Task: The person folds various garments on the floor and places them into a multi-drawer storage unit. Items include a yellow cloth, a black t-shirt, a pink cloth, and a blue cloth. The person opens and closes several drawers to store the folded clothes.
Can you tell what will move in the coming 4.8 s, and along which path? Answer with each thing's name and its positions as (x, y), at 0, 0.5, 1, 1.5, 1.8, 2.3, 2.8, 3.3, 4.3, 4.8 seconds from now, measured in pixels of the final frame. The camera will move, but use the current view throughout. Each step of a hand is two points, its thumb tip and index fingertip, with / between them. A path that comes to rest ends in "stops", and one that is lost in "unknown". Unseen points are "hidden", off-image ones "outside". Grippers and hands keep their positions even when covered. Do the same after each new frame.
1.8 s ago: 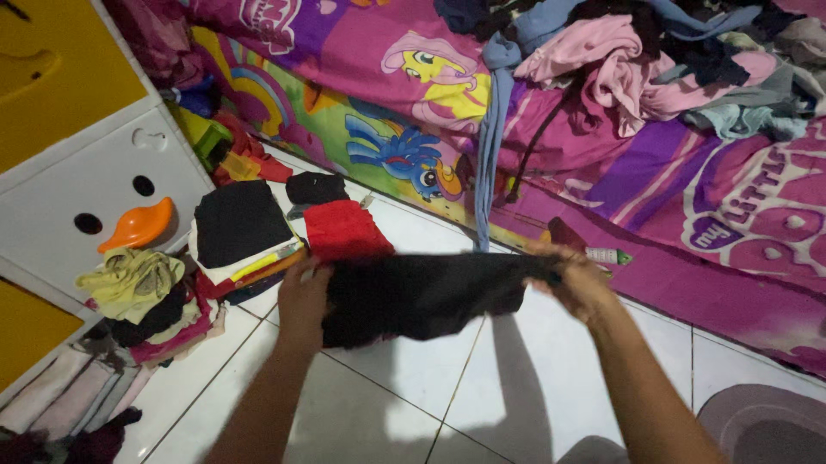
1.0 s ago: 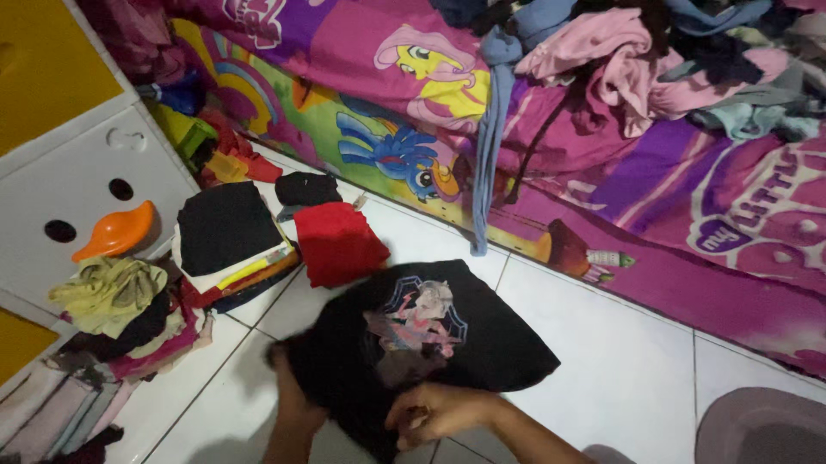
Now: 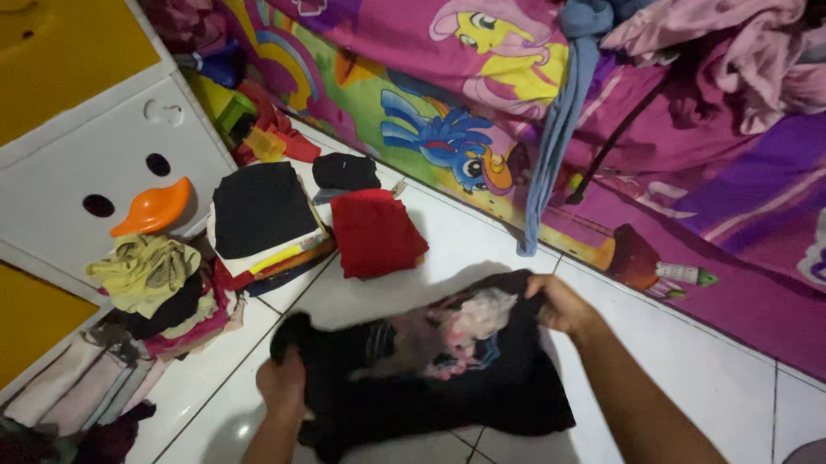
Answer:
black printed t-shirt: (423, 361) (458, 273) (470, 361) (470, 359) (471, 361) (491, 370) (482, 327) (475, 329) (509, 345) (515, 358)
left hand: (295, 344)/(294, 352) (324, 277)/(325, 300) (365, 389)/(359, 364) (388, 407)/(369, 347) (391, 406)/(396, 368) (382, 387)/(392, 380) (366, 307)/(368, 283) (427, 360)/(418, 312) (439, 310)/(477, 310) (502, 344)/(467, 346)
right hand: (528, 292)/(527, 285) (607, 297)/(618, 282) (577, 384)/(586, 386) (584, 431)/(573, 384) (596, 421)/(583, 396) (640, 436)/(627, 425) (594, 296)/(612, 270) (525, 373)/(536, 309) (541, 357)/(518, 358) (564, 347)/(561, 322)

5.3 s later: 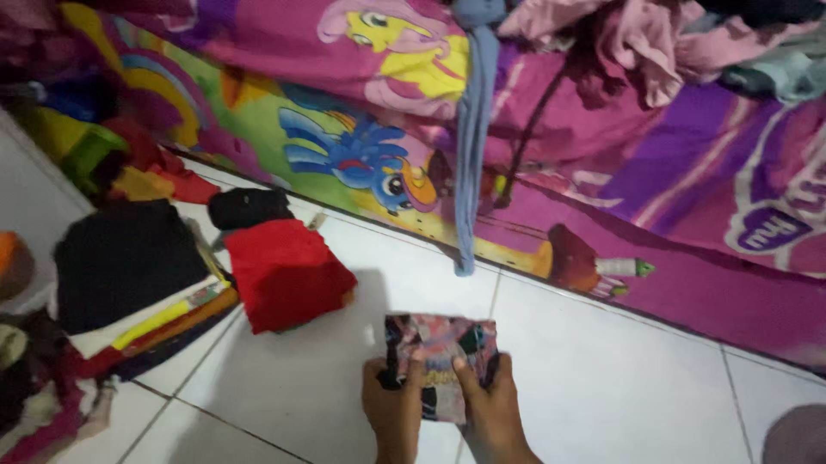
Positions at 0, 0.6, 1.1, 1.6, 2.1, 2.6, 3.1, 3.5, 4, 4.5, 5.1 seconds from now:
black printed t-shirt: (439, 361) (293, 256) (326, 268) (287, 278) stops
light pink underwear: (626, 39) (626, 39) (626, 39) outside (578, 80) (471, 390) (441, 388) (412, 418) (419, 453) outside (468, 408)
left hand: (419, 357)/(394, 363) (299, 264)/(282, 235) (314, 244)/(295, 210) (548, 60)/outside (568, 114)/(549, 64) (463, 400)/(466, 382) (434, 395)/(431, 371) (394, 389)/(395, 380) (380, 429)/(388, 389) (364, 431)/(377, 400) (347, 421)/(343, 374)
right hand: (460, 367)/(471, 362) (337, 302)/(327, 261) (340, 235)/(335, 201) (638, 12)/(637, 5) (574, 238)/(566, 239) (479, 428)/(483, 375) (453, 407)/(455, 394) (456, 402)/(459, 395) (486, 423)/(494, 410) outside/(518, 446) (595, 350)/(637, 364)

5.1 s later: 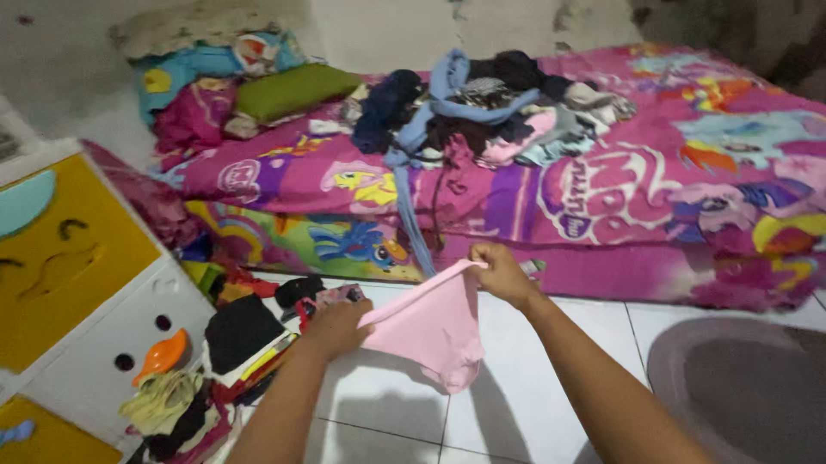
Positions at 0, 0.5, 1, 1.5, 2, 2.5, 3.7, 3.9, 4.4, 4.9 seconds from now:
light pink underwear: (432, 325) (420, 312) (429, 386) (440, 373) (415, 371) (382, 397) outside outside hidden hidden
dark pink strappy garment: (456, 165) (456, 165) (456, 165) (456, 165) (456, 165) (456, 165) (456, 165) (456, 165) (456, 165) (436, 157)
left hand: (372, 329)/(368, 311) (345, 302)/(343, 280) (365, 398)/(364, 388) (427, 381)/(423, 377) (424, 368)/(427, 370) (369, 387)/(380, 390) outside outside (277, 271)/(249, 248) (422, 200)/(411, 174)
right hand: (469, 269)/(484, 269) (479, 285)/(479, 274) (483, 360)/(493, 352) (451, 375)/(458, 370) (412, 390)/(410, 378) (368, 384)/(365, 380) outside outside (319, 231)/(314, 227) (439, 192)/(436, 176)

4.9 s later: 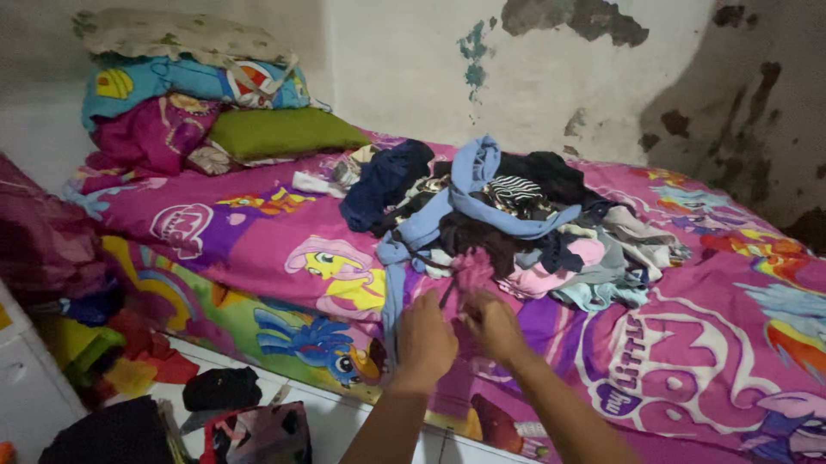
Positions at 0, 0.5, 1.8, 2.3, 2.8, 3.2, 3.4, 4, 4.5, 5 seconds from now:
dark pink strappy garment: (472, 273) (428, 398) (224, 358) (220, 382) stops
navy blue shorts: (383, 183) (383, 183) (383, 183) (383, 183) (383, 183) (383, 183) (396, 185) (364, 257) (373, 362) outside
left hand: (444, 327)/(435, 288) (420, 396)/(413, 363) (225, 375)/(223, 351) (235, 391)/(222, 368) (279, 275)/(278, 270) (379, 237)/(374, 230) (393, 234)/(392, 232) (354, 228)/(360, 241) (387, 358)/(384, 336) outside
right hand: (465, 317)/(465, 294) (442, 365)/(436, 363) (241, 368)/(242, 355) (235, 405)/(233, 397) (291, 286)/(289, 283) (387, 237)/(384, 227) (403, 225)/(408, 218) (392, 284)/(374, 279) (409, 346)/(406, 327) (405, 451)/(389, 459)

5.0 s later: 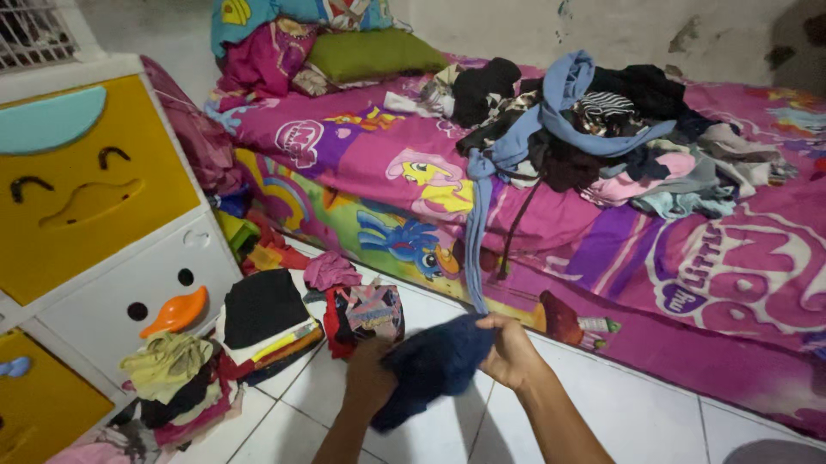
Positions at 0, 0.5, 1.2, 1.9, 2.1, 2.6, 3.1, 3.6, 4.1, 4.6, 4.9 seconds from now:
navy blue shorts: (432, 365) (440, 375) (434, 408) (434, 416) (427, 399) (421, 423) (417, 431) (415, 423) (432, 407) (429, 447) (415, 442)
left hand: (392, 357)/(392, 345) (400, 375)/(420, 360) (411, 436)/(414, 439) (397, 390)/(408, 401) (394, 385)/(407, 396) (409, 429)/(387, 424) (366, 416)/(335, 410) (427, 400)/(412, 358) (416, 440)/(426, 414) outside/(374, 458) (388, 457)/(385, 449)
right hand: (478, 318)/(465, 322) (494, 329)/(465, 326) (472, 427)/(471, 402) (460, 414)/(463, 415) (455, 387)/(466, 391) (451, 433)/(460, 432) (486, 395)/(499, 387) (438, 391)/(425, 362) (457, 440)/(449, 427) (439, 448)/(460, 425) (432, 437)/(437, 431)

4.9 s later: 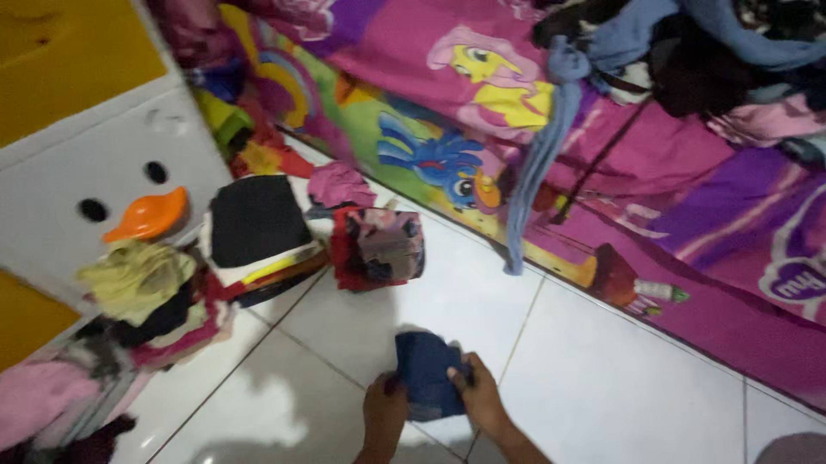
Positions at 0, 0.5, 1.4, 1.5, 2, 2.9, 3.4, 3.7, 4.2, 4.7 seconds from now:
navy blue shorts: (430, 374) (302, 328) (218, 241) (256, 215) (286, 219) (298, 212) stops
left hand: (400, 386)/(397, 376) (232, 370)/(215, 345) (114, 305)/(104, 260) (168, 260)/(155, 218) (246, 244)/(226, 219) (64, 264)/(16, 228) outside outside unknown
right hand: (450, 373)/(455, 367) (301, 343)/(283, 342) (205, 264)/(178, 233) (247, 225)/(219, 195) (267, 234)/(260, 204) (106, 219)/(126, 176) outside outside outside outside

